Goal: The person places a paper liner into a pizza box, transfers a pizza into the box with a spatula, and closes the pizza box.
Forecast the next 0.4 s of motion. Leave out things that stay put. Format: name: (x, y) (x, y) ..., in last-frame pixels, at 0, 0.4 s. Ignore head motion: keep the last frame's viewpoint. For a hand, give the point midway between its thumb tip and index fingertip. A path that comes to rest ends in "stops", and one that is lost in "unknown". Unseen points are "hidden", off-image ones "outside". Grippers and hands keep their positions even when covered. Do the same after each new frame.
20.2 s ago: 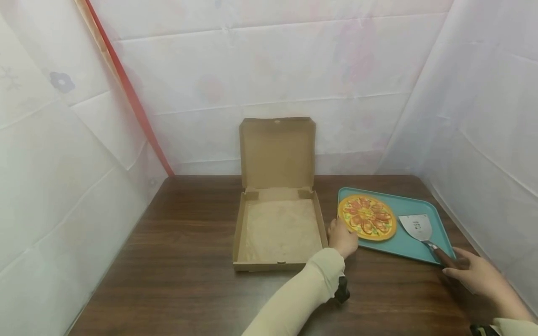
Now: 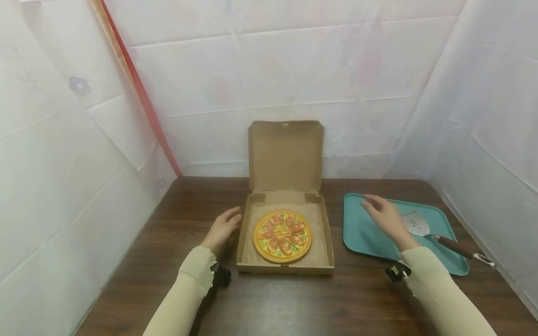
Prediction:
left hand: (232, 212) (230, 186)
right hand: (357, 199) (327, 182)

